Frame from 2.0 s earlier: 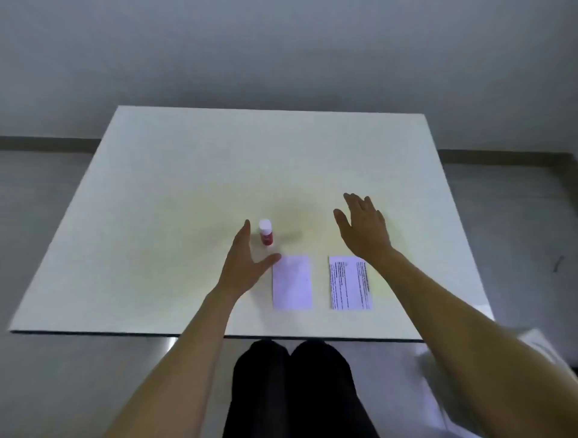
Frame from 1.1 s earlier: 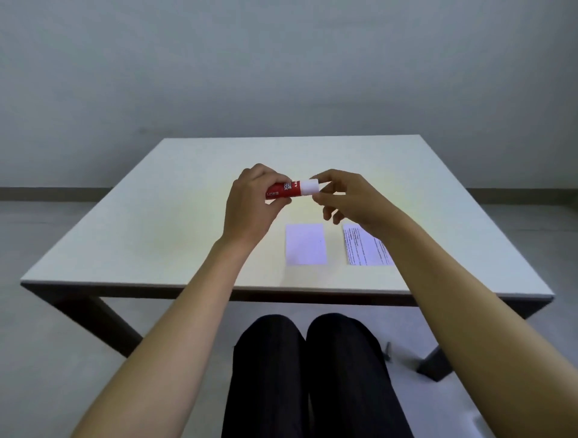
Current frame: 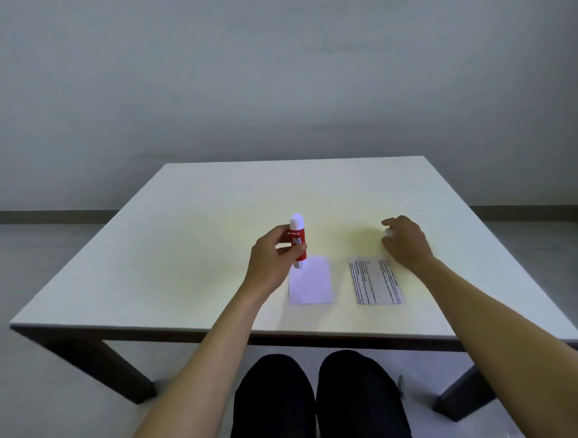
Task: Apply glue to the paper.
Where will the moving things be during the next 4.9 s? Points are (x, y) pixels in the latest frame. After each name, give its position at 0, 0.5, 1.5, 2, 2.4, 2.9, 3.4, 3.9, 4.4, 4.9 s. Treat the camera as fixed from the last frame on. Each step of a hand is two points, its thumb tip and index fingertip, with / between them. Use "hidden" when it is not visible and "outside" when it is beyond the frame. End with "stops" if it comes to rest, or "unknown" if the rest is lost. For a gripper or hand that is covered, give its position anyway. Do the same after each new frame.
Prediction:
red glue stick: (299, 244) (311, 217) (315, 220) (325, 223) (324, 246) (302, 273) (316, 271) (325, 278) (345, 274) (332, 258)
left hand: (299, 245)/(302, 236) (312, 209)/(308, 213) (314, 216)/(312, 213) (324, 226)/(321, 211) (299, 286)/(294, 247) (300, 294)/(294, 250) stops
right hand: (388, 238)/(386, 223) (326, 229)/(318, 228) (338, 211)/(319, 233) (334, 221)/(328, 226) (328, 245)/(328, 245) (300, 275)/(300, 272) (316, 273)/(314, 269) (331, 279)/(323, 275) (348, 275)/(341, 273) (336, 255)/(333, 254)

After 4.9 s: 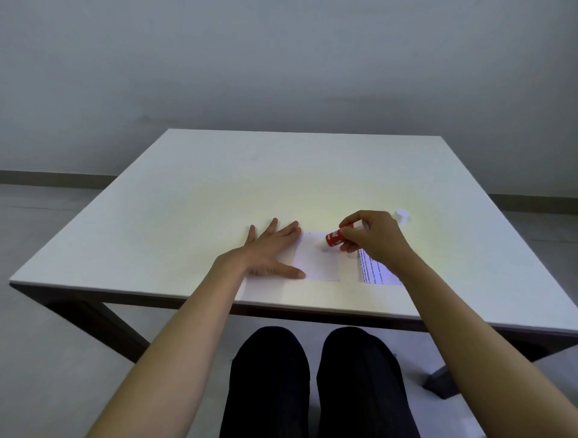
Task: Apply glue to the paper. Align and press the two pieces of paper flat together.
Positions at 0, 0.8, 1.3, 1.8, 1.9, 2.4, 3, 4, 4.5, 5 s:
red glue stick: (340, 236) (337, 220) (277, 196) (273, 201) stops
blank white paper: (317, 256) (317, 256) (317, 256) (317, 256) (317, 256) (304, 271) (395, 201) (393, 255) stops
left hand: (304, 274)/(299, 225) (338, 209)/(339, 211) (279, 185)/(278, 196) (275, 193)/(277, 206) (276, 194)/(276, 207) (251, 191)/(240, 177) (358, 220)/(360, 222) (361, 265)/(363, 270) (362, 267)/(362, 271) (359, 270)/(360, 272)
right hand: (345, 233)/(342, 232) (340, 221)/(329, 218) (340, 246)/(339, 233) (317, 256)/(312, 243) (307, 264)/(310, 246) (306, 311)/(316, 312) (408, 225)/(409, 226) (407, 260)/(407, 267) (409, 262)/(409, 267) (410, 267)/(410, 268)

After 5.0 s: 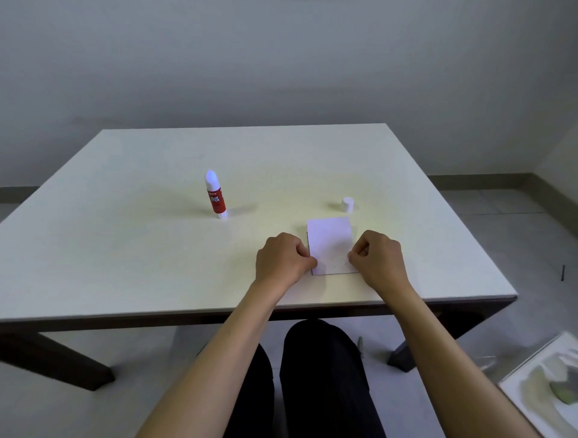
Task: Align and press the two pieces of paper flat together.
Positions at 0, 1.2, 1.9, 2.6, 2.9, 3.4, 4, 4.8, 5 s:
blank white paper: (331, 246) (328, 250) (330, 250) (299, 230) (268, 222) (277, 243) (278, 249) stops
paper with printed text: hidden hidden hidden (304, 268) (254, 265) (265, 275) hidden hidden hidden
left hand: (308, 263)/(309, 264) (317, 265)/(314, 234) (319, 264)/(319, 235) (293, 248)/(291, 215) (264, 229)/(266, 201) (262, 252)/(264, 232) (259, 257)/(261, 251) (261, 257)/(263, 245) (265, 254)/(266, 239)
right hand: (357, 253)/(357, 255) (360, 255)/(360, 262) (359, 256)/(361, 260) (322, 238)/(326, 243) (297, 230)/(300, 234) (303, 249)/(306, 251) (311, 250)/(308, 252) (308, 252)/(302, 237) (311, 251)/(301, 228)

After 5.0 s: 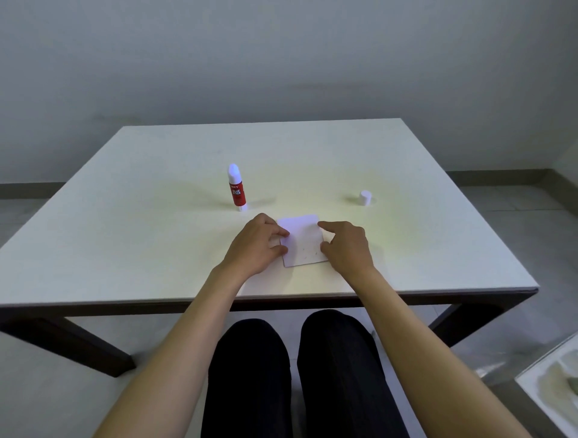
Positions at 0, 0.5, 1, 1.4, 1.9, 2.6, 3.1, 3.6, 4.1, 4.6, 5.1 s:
left hand: (285, 246)/(286, 231) (295, 258)/(292, 225) (294, 258)/(290, 223) (295, 261)/(288, 217) (294, 262)/(281, 211) (293, 255)/(282, 214) (292, 256)/(282, 212) (293, 260)/(284, 215) (293, 258)/(284, 215) (233, 208)/(231, 194) (248, 183)/(250, 198)
right hand: (330, 243)/(320, 221) (317, 247)/(314, 233) (313, 235)/(309, 212) (301, 234)/(298, 211) (283, 264)/(280, 234) (297, 244)/(298, 216) (302, 239)/(302, 211) (288, 272)/(288, 233) (296, 278)/(290, 240) (307, 260)/(302, 221) (329, 229)/(343, 248)

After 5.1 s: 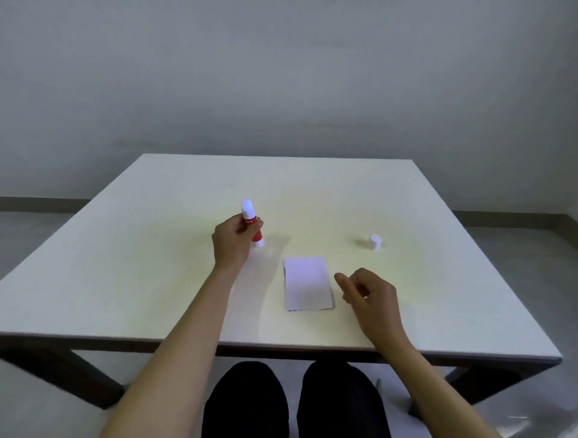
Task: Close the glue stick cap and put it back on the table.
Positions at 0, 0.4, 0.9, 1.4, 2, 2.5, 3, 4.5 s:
red glue stick: (254, 228) (295, 220) (298, 220) (295, 220) (266, 227) (280, 230) (282, 236) (257, 230)
white glue stick cap: (375, 242) (375, 242) (375, 242) (375, 242) (346, 229) (313, 214) (300, 228) (255, 212)
left hand: (259, 222)/(260, 236) (295, 212)/(300, 208) (300, 214)/(305, 210) (299, 211)/(304, 214) (279, 229)/(275, 222) (298, 230)/(295, 215) (299, 240)/(296, 224) (262, 225)/(254, 225)
right hand: (338, 275)/(351, 297) (309, 233)/(296, 243) (314, 235)/(301, 244) (306, 234)/(296, 241) (382, 247)/(373, 233) (313, 219)/(314, 205) (300, 220)/(303, 227) (361, 262)/(355, 267)

